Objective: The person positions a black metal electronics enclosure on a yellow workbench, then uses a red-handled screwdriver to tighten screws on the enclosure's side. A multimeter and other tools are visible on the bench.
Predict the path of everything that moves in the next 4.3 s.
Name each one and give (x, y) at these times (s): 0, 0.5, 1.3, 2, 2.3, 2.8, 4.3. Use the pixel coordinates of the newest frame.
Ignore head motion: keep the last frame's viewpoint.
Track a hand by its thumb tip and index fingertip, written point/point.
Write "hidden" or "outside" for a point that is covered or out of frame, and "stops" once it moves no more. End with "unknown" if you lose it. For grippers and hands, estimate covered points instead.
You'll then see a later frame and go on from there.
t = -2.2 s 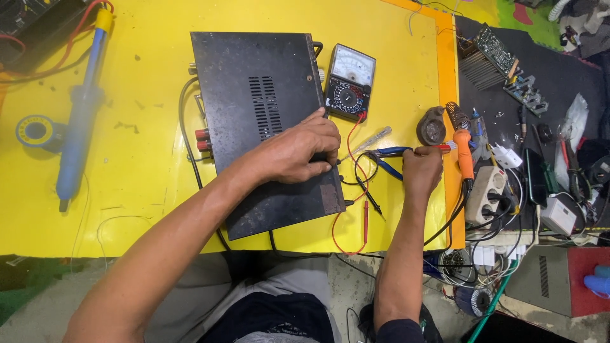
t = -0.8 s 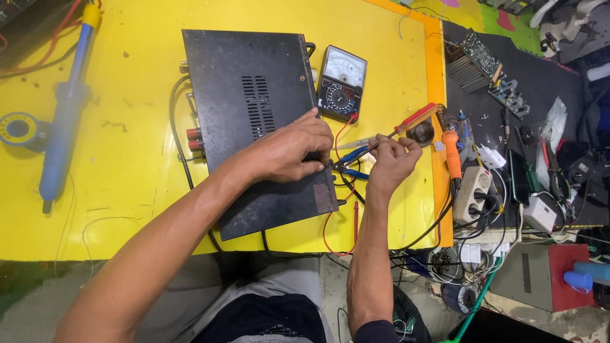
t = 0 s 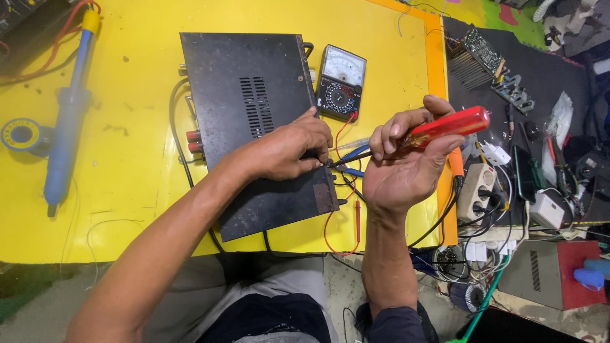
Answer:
red-handled screwdriver: (419, 138) (399, 135) (371, 126) (372, 131) (364, 127) (361, 149) (365, 149)
right hand: (463, 143)/(434, 101) (441, 137)/(413, 98) (349, 129)/(382, 81) (362, 144)/(366, 96) (364, 139)/(375, 123) (364, 150)/(381, 140) (368, 156)/(385, 149)

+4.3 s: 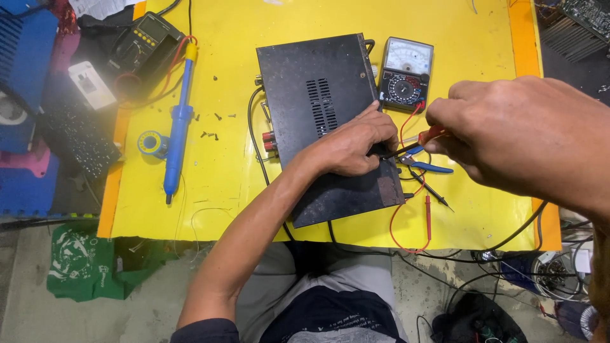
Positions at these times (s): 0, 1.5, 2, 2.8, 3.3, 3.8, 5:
red-handled screwdriver: (429, 135) (407, 112) (417, 116) (416, 121) (423, 119) (432, 121) (425, 112)
left hand: (376, 155)/(392, 154) (392, 164)/(399, 159) stops
right hand: (432, 141)/(453, 134) (422, 102)/(393, 80) (424, 96)/(410, 59) (412, 110)/(417, 87) (418, 110)/(432, 77) (421, 103)/(441, 76) (405, 101)/(430, 68)

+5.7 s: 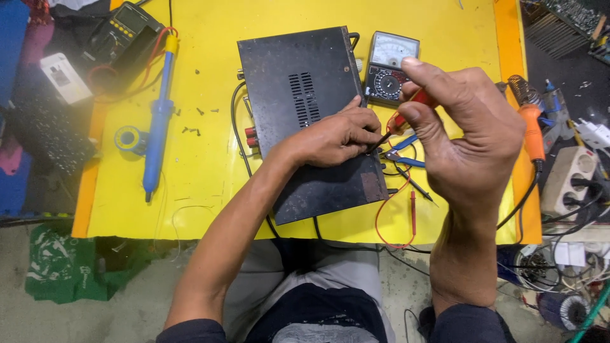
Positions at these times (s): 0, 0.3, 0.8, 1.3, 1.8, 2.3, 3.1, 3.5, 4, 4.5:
red-handled screwdriver: (405, 111) (395, 111) (422, 124) (451, 152) (452, 162) (458, 163) (441, 152) (436, 158) (401, 152) (373, 159)
left hand: (368, 147)/(382, 149) (364, 146)/(384, 144) (215, 79)/(221, 76) (174, 129)/(183, 126) (188, 128)/(186, 134) (191, 107)/(197, 104) (181, 120)/(189, 130) (173, 135)/(180, 145) (258, 125)/(261, 118) (342, 144)/(345, 152)
right hand: (401, 97)/(413, 67) (390, 105)/(406, 57) (419, 121)/(441, 78) (472, 152)/(521, 118) (479, 155)/(523, 130) (477, 153)/(507, 122) (416, 141)/(420, 130) (410, 147)/(415, 136) (368, 140)/(369, 127) (346, 151)/(345, 145)

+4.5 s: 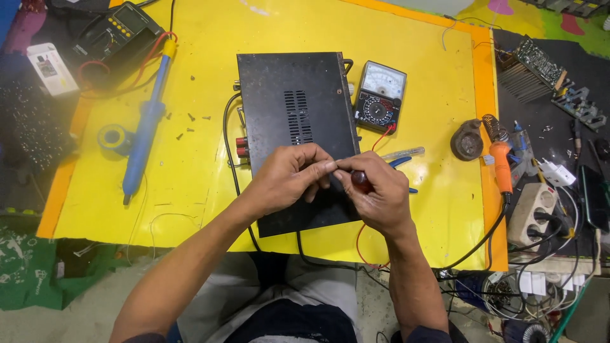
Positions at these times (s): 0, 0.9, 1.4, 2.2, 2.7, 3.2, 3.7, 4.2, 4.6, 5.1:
red-handled screwdriver: (361, 181) (374, 106) (359, 93) (350, 90) (355, 89) (350, 90) (353, 89) (355, 89) (353, 88) (351, 86)
left hand: (333, 164)/(335, 172) (340, 68)/(318, 52) (349, 69)/(322, 60) stops
right hand: (336, 172)/(336, 165) (354, 101)/(357, 104) (344, 92)/(351, 90) (346, 96)/(343, 84) (342, 93)/(344, 88) (350, 93)/(348, 83) (342, 92)/(341, 84) (340, 92)/(340, 86) (339, 93)/(343, 87) (337, 90)/(348, 90)

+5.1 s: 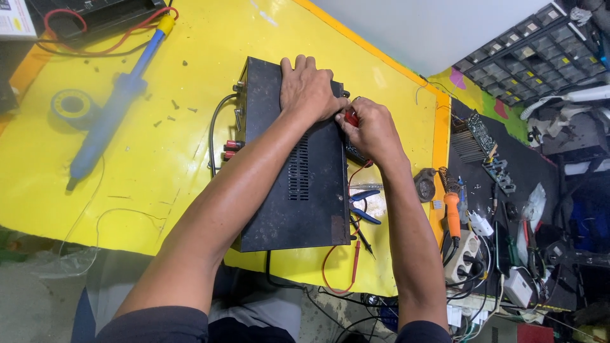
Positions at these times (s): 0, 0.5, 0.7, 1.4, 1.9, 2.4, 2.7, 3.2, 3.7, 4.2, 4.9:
red-handled screwdriver: (352, 118) (350, 117) (350, 118) (351, 120) (351, 119) (349, 122) (348, 121) (397, 105) (422, 93) (418, 93) (408, 75)
right hand: (339, 119)/(348, 121) (339, 118)/(349, 122) (340, 118)/(351, 124) (343, 125)/(346, 115) (342, 123)/(350, 117) (344, 119)/(346, 113) (341, 119)/(349, 115) (380, 101)/(381, 87) (452, 66)/(460, 56) (445, 67)/(454, 58) (417, 61)/(424, 53)

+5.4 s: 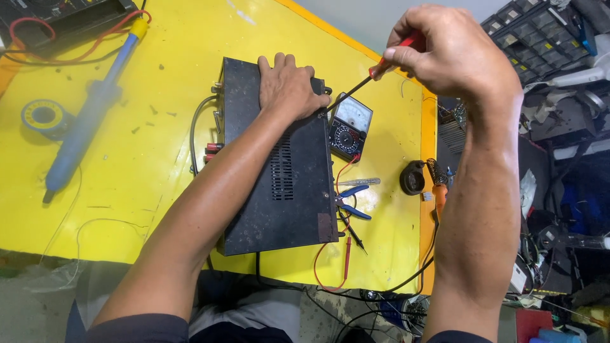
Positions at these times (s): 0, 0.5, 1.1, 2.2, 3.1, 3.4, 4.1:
left hand: (332, 97)/(308, 81) (332, 95)/(308, 82) (333, 95)/(308, 79) (333, 96)/(311, 82) (324, 117)/(325, 111) (325, 118)/(326, 112) (320, 115)/(327, 110)
right hand: (387, 53)/(393, 55) (386, 47)/(393, 56) (379, 73)/(389, 55) outside/(409, 19) (455, 11)/(402, 38) (458, 4)/(416, 32) (450, 0)/(389, 30)

